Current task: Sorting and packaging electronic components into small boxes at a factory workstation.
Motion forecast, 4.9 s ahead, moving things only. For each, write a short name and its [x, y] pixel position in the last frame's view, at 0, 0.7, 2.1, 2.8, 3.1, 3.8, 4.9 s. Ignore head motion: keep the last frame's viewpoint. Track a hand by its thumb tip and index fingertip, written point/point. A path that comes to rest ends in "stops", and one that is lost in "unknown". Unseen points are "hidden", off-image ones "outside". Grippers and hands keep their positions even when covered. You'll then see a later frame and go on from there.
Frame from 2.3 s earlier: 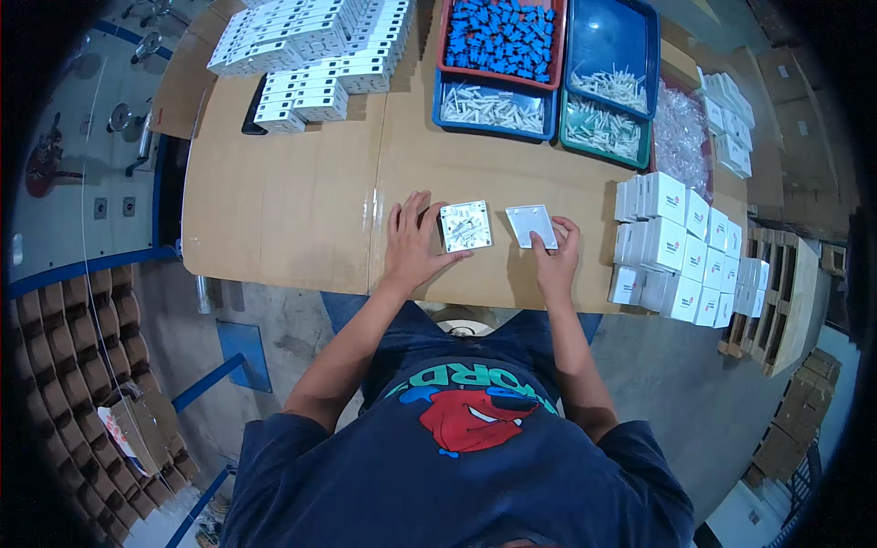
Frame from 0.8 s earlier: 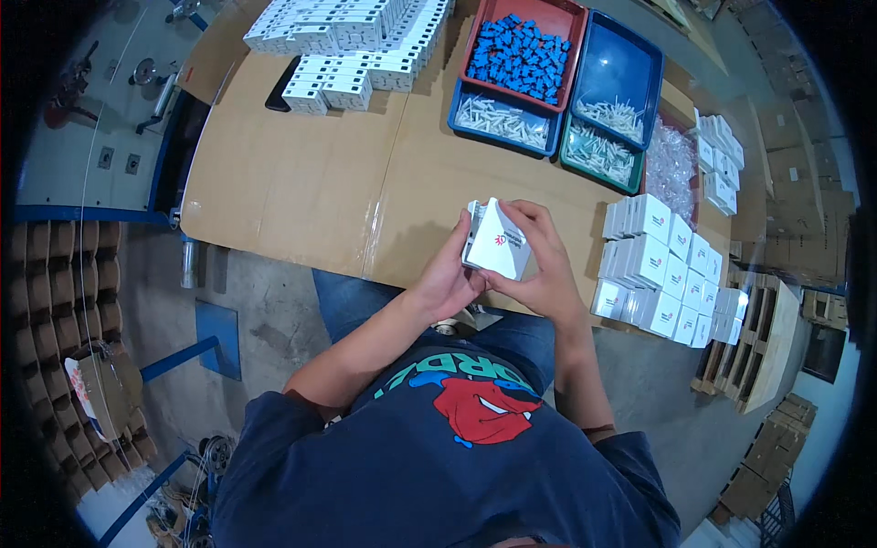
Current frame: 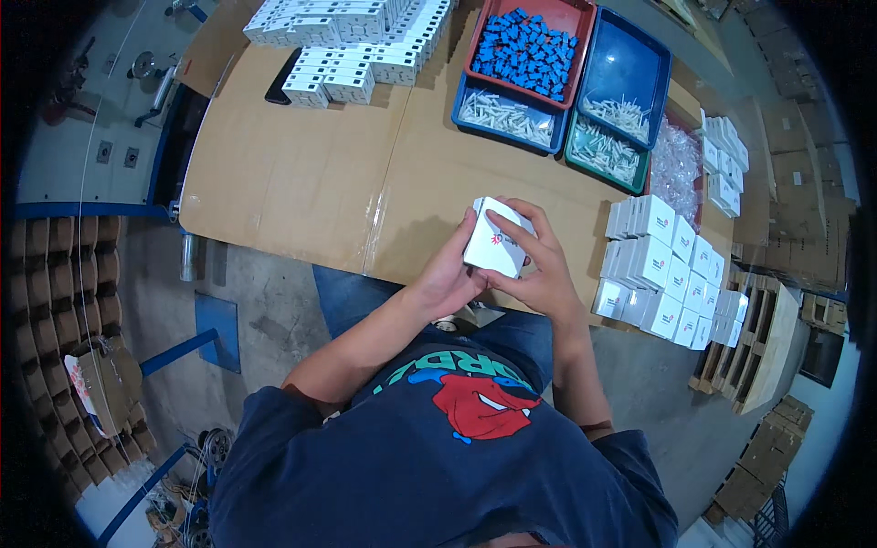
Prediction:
white plastic box base with small parts: [478, 226] [493, 228] [471, 242] [484, 253] [498, 243] stops
white square lid with logo: [499, 237] [494, 236] [470, 256] [484, 266] [495, 257] stops
left hand: [464, 209]/[507, 214] [484, 241]/[491, 228] [474, 270]/[488, 243] [479, 276]/[494, 245] [483, 264]/[483, 228] [483, 267]/[492, 238] [478, 261]/[485, 228]
right hand: [487, 275]/[489, 216] [490, 260]/[523, 200] [500, 265]/[511, 228] [503, 274]/[501, 241] [509, 268]/[510, 231] [495, 268]/[498, 240] [505, 266]/[511, 234]

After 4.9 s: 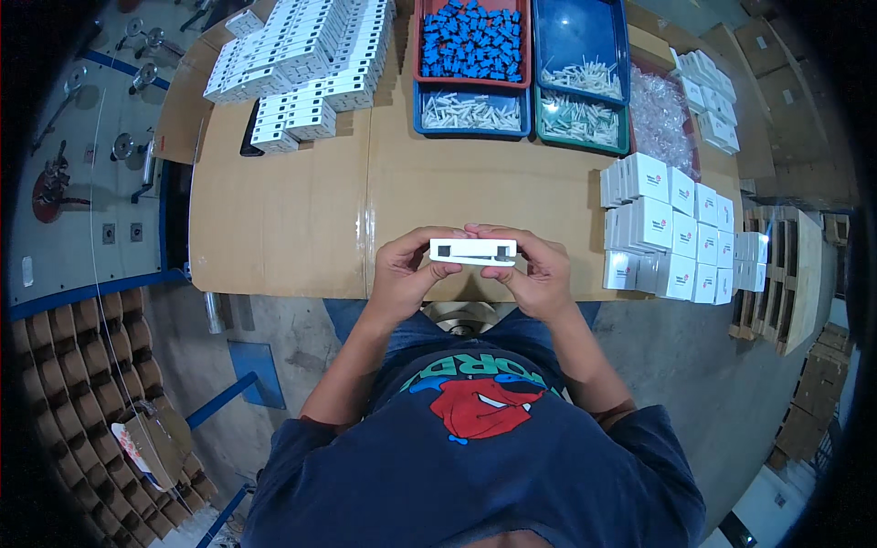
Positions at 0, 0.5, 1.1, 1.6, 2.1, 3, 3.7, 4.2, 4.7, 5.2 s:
white plastic box base with small parts: [473, 248] [474, 246] [476, 255] [478, 250] [465, 257] [452, 264] [443, 229] stops
white square lid with logo: [473, 260] [474, 259] [476, 269] [478, 265] [465, 259] [491, 247] [512, 224] stops
left hand: [458, 268]/[458, 234] [460, 269]/[456, 232] [461, 276]/[458, 238] [463, 269]/[459, 234] [436, 225]/[478, 230] [434, 232]/[467, 237] [432, 216]/[411, 198] [403, 206]/[378, 190] stops
right hand: [482, 269]/[480, 235] [484, 267]/[483, 237] [485, 275]/[485, 243] [485, 272]/[487, 241] [461, 266]/[471, 225] [472, 271]/[494, 219] [498, 249]/[497, 218] [505, 170]/[505, 152] [475, 72]/[469, 58] [475, 38]/[470, 16]

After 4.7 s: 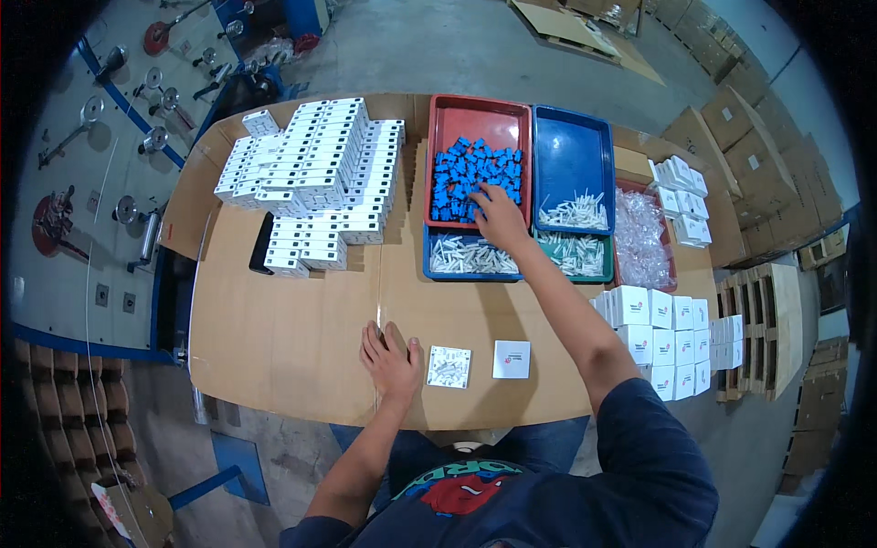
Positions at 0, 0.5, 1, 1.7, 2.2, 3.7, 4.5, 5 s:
small blue connector: hidden hidden hidden [492, 163] [520, 178] [477, 353] [441, 351] [440, 348]
right hand: [476, 210]/[472, 196] [478, 174]/[475, 151] [490, 163]/[484, 147] [490, 176]/[488, 163] [521, 187]/[521, 174] [477, 363]/[475, 343] [445, 359]/[443, 343] [444, 357]/[441, 341]

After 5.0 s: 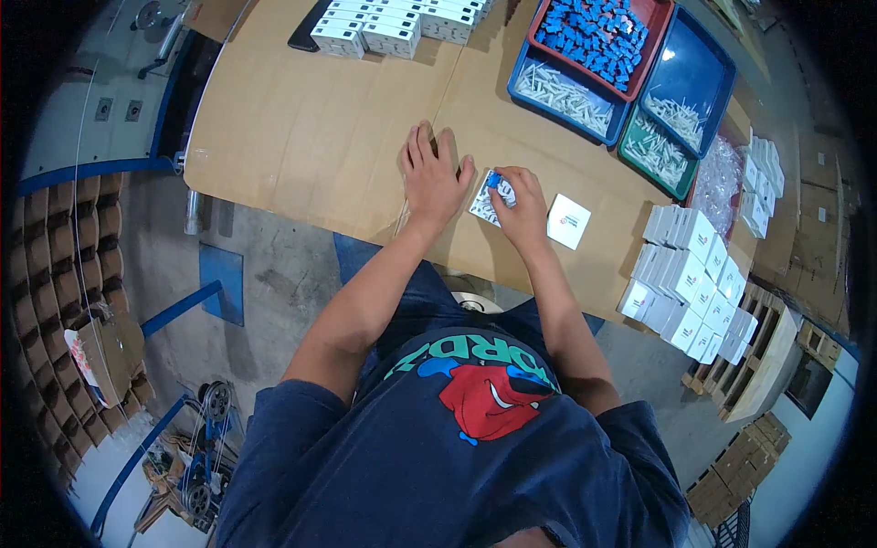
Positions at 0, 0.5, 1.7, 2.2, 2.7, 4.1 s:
white plastic box base with small parts: [492, 199] [492, 199] [492, 199] [496, 194] [519, 232] [520, 221]
white square lid with logo: [567, 221] [567, 221] [564, 220] [571, 216] [601, 232] [542, 236]
small blue connector: [495, 179] [495, 179] [480, 180] [480, 177] [505, 207] hidden
left hand: [468, 159]/[446, 131] [468, 159]/[445, 132] [463, 157]/[437, 128] [491, 226]/[471, 165] [504, 230]/[502, 190] [512, 195]/[540, 203]
right hand: [495, 192]/[499, 172] [494, 192]/[499, 170] [533, 228]/[548, 188] [559, 232]/[579, 197] [635, 235]/[589, 196] [528, 268]/[537, 221]

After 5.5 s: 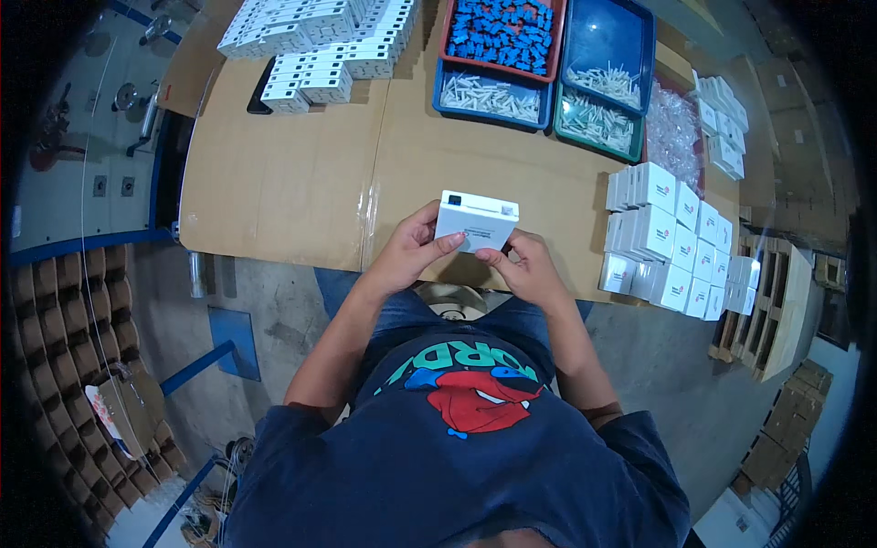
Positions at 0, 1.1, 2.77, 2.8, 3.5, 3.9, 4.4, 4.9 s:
white plastic box base with small parts: [480, 207] [486, 246] [508, 219] [507, 220] [395, 160] [301, 128] [288, 111] [286, 107]
white square lid with logo: [474, 229] [487, 262] [498, 219] [496, 218] [387, 171] [298, 137] [283, 119] [282, 114]
left hand: [461, 236]/[467, 210] [472, 265]/[475, 232] [450, 214]/[475, 206] [444, 212]/[465, 204] [360, 206]/[343, 191] stops
right hand: [478, 257]/[479, 241] [495, 259]/[492, 234] [496, 228]/[496, 205] [497, 228]/[499, 206] [419, 177]/[420, 163] [330, 133]/[336, 119] [315, 119]/[325, 110] [312, 114]/[323, 105]

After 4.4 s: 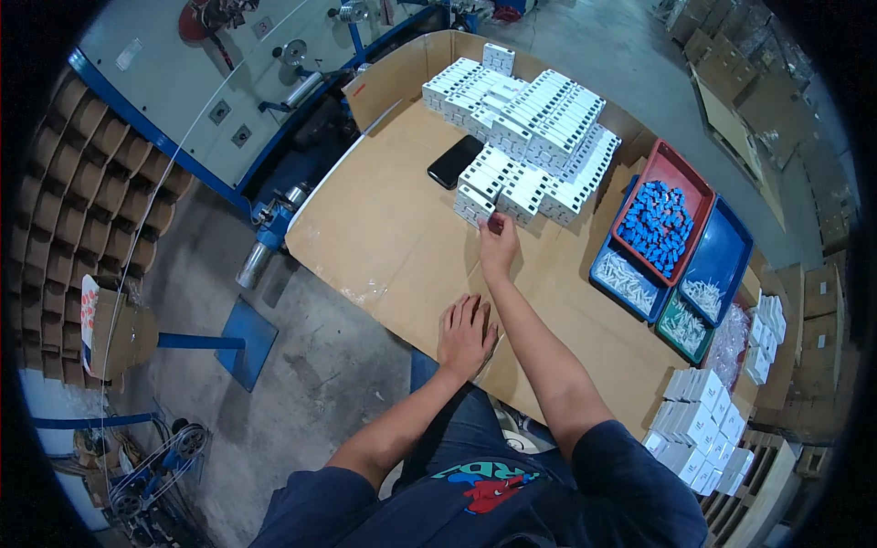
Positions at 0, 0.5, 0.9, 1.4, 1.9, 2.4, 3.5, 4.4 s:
left hand: [493, 326]/[485, 303] [494, 326]/[486, 303] [494, 327]/[486, 304] [492, 324]/[485, 303] [482, 325]/[478, 319] [539, 424]/[527, 433] [526, 422]/[515, 413] [527, 428]/[523, 422]
right hand: [482, 220]/[493, 217] [481, 213]/[492, 211] [481, 213]/[493, 210] [532, 323]/[535, 319] [577, 379]/[570, 388] [583, 372]/[571, 380] [619, 428]/[627, 420] [620, 439]/[633, 448]

